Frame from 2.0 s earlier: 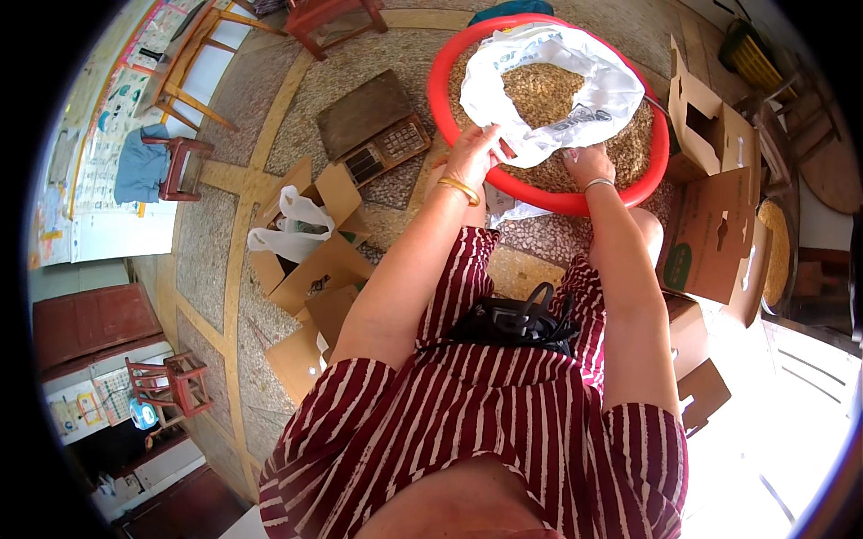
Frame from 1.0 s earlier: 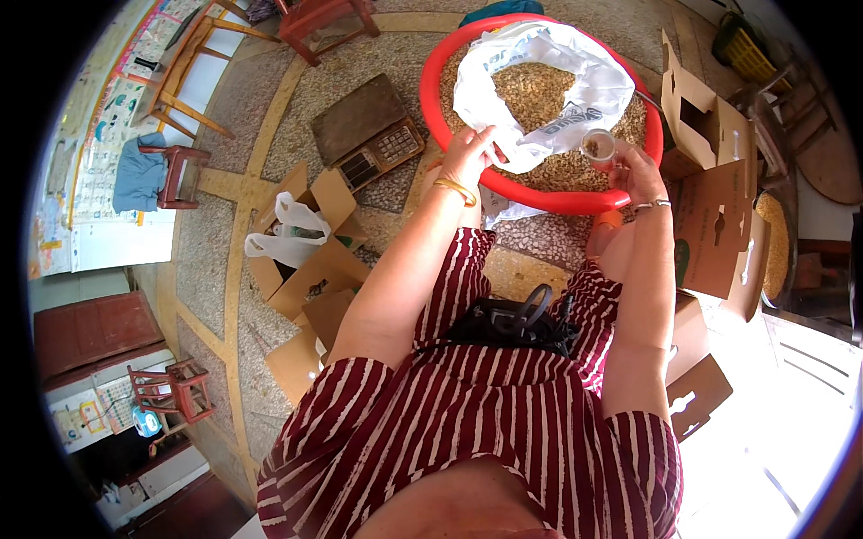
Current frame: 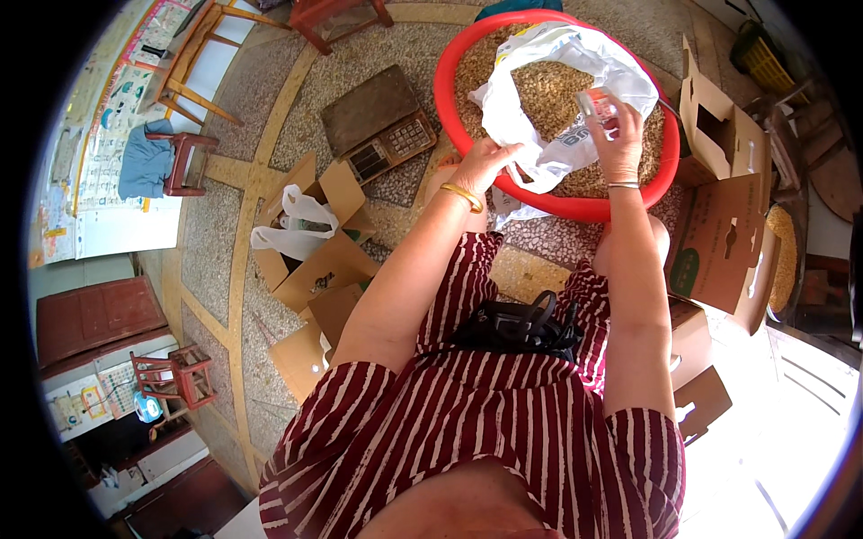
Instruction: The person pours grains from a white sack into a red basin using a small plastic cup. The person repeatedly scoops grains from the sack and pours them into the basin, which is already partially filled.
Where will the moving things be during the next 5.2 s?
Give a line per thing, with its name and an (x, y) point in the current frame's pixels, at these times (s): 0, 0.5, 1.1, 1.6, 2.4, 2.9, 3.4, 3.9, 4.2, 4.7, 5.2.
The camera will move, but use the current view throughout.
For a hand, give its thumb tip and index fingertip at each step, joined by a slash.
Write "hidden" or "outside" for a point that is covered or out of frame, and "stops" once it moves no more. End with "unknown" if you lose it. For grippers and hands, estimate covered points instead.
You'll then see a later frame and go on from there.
small clear plastic cup with red label: (599, 108) (611, 142) (591, 155) (576, 165) (617, 124) (581, 105) (625, 112) (594, 162) (587, 163) (575, 163) (629, 144)
left hand: (519, 144)/(527, 143) (508, 125)/(520, 127) (505, 126)/(515, 129) (505, 124)/(514, 126) (522, 142)/(532, 141) (524, 151)/(531, 145) (515, 137)/(525, 137) (512, 130)/(522, 135) (503, 129)/(512, 132) (500, 126)/(509, 129) (506, 130)/(515, 128)
right hand: (591, 120)/(609, 97) (629, 140)/(623, 142) (578, 157)/(589, 141) (575, 157)/(581, 159) (618, 127)/(628, 119) (580, 125)/(594, 90) (631, 123)/(638, 116) (591, 162)/(605, 152) (577, 153)/(593, 141) (577, 157)/(583, 161) (639, 142)/(639, 142)

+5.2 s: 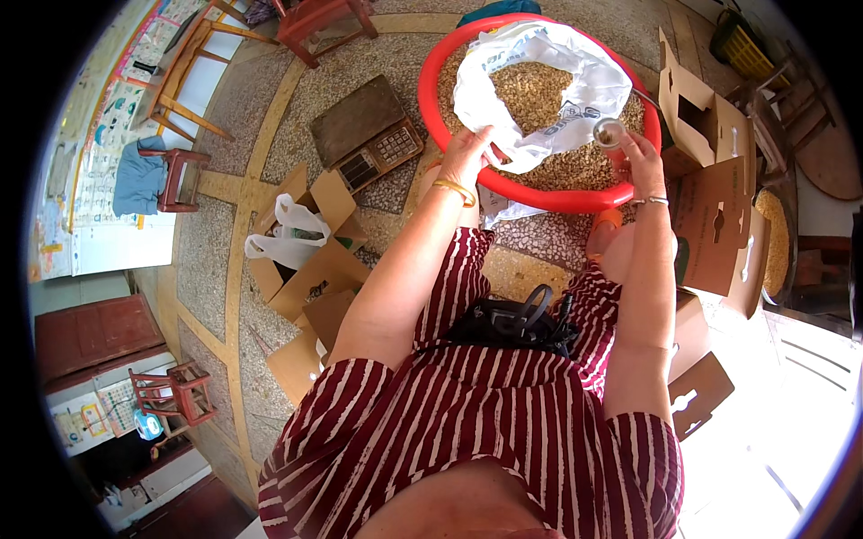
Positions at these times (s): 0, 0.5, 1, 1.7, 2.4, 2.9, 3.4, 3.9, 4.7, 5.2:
small clear plastic cup with red label: (611, 136) (565, 105) (595, 96) (573, 163) (554, 161) (598, 142) (559, 109) (596, 110) (555, 158) (561, 165)
left hand: (490, 129)/(498, 127) (502, 140)/(509, 143) (499, 134)/(506, 142) (477, 120)/(492, 125) (468, 120)/(485, 122) (490, 129)/(503, 139) (498, 142)/(509, 149) (487, 132)/(500, 136) (473, 121)/(492, 126) (475, 122)/(491, 127)
right hand: (620, 133)/(621, 133) (562, 122)/(578, 88) (590, 108)/(614, 95) (565, 161)/(581, 153) (561, 155)/(567, 164) (614, 139)/(605, 136) (559, 128)/(572, 93) (608, 118)/(616, 108) (550, 163)/(561, 150) (565, 156)/(568, 157)

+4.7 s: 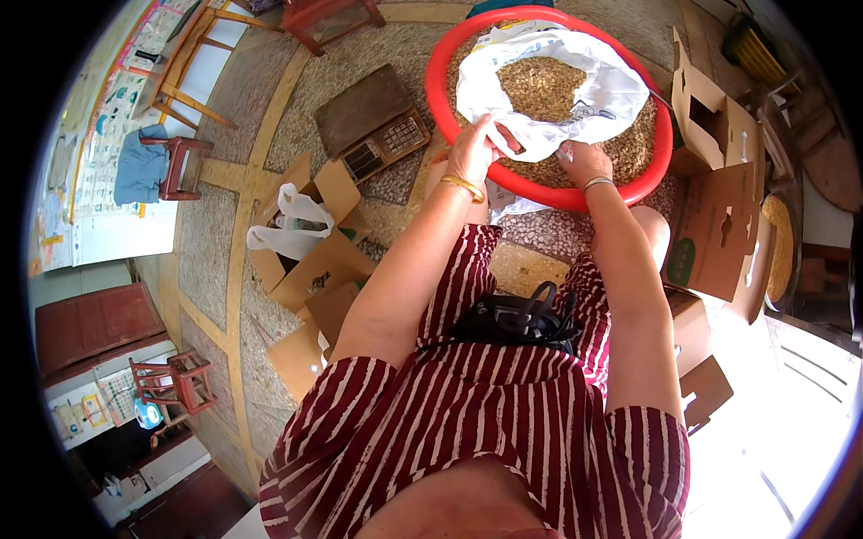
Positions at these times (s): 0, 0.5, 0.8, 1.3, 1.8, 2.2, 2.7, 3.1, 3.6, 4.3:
small clear plastic cup with red label: (565, 154) (571, 162) (602, 157) (580, 116) (601, 100) (615, 140) (592, 158) (601, 166) (625, 135) (581, 99)
left hand: (484, 114)/(503, 120) (486, 115)/(502, 121) (499, 123)/(512, 128) (512, 138)/(522, 144) (506, 134)/(516, 139) (489, 114)/(507, 125) (486, 115)/(504, 125) (489, 117)/(507, 128) (492, 120)/(507, 130) (489, 119)/(509, 135)
right hand: (560, 159)/(571, 146) (575, 153)/(578, 154) (617, 147)/(610, 148) (574, 128)/(589, 100) (596, 114)/(620, 97) (618, 141)/(631, 133) (591, 163)/(599, 147) (596, 154)/(602, 151) (639, 133)/(636, 133) (577, 114)/(591, 87)

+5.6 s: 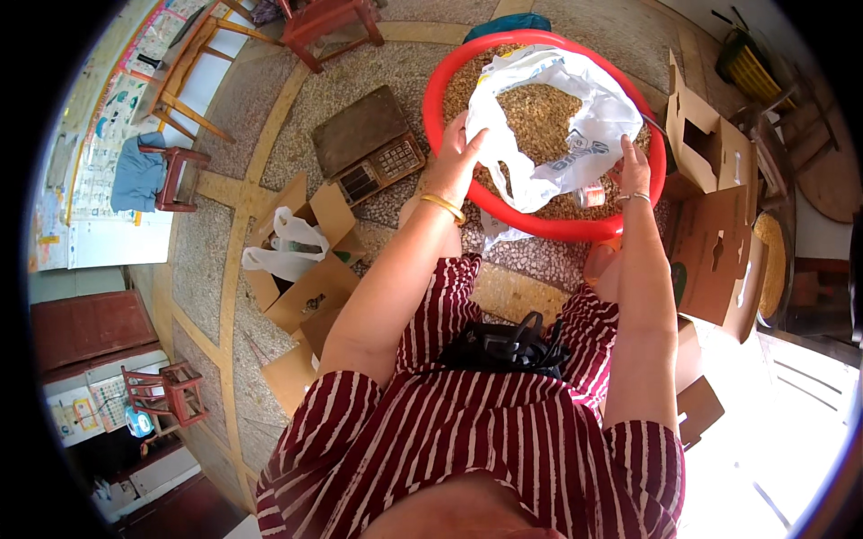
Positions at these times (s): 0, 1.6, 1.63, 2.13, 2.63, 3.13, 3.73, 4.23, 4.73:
white plastic bag: (553, 124) (528, 102) (530, 102) (549, 95) (538, 93) (439, 118) (344, 134) (344, 118) (349, 125)
left hand: (490, 131)/(478, 112) (529, 139)/(528, 127) (533, 141)/(531, 128) (524, 65)/(526, 61) (514, 49)/(519, 48) (398, 49)/(405, 42) (318, 90)/(308, 73) (310, 113)/(309, 118) (326, 129)/(315, 137)
right hand: (626, 138)/(619, 142) (539, 165)/(531, 148) (538, 166)/(529, 150) (592, 159)/(589, 144) (602, 163)/(595, 158) (592, 164)/(586, 157) (670, 258)/(670, 248) (685, 273)/(679, 267) (691, 253)/(681, 253)

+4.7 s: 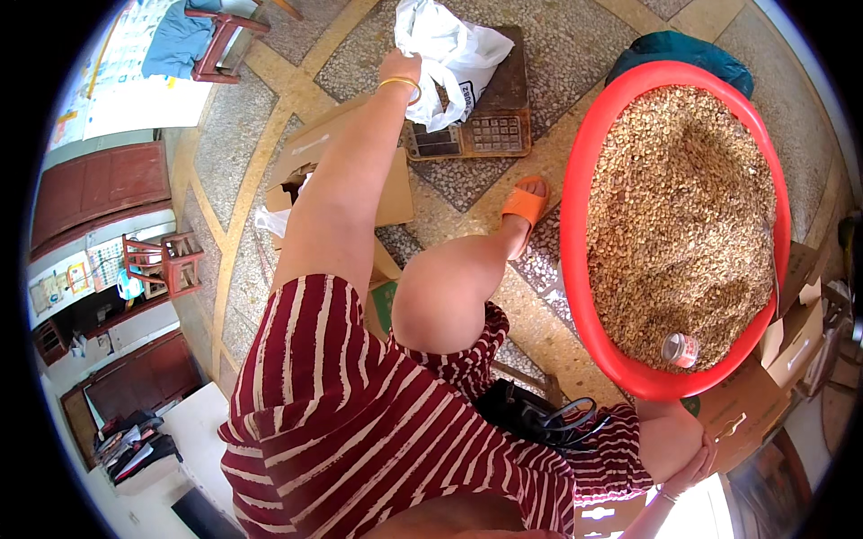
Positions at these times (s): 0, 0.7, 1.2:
white plastic bag: (453, 62) (446, 65) (407, 97)
left hand: (420, 52)/(402, 56) (415, 63)/(381, 59) (520, 273)/(520, 252)

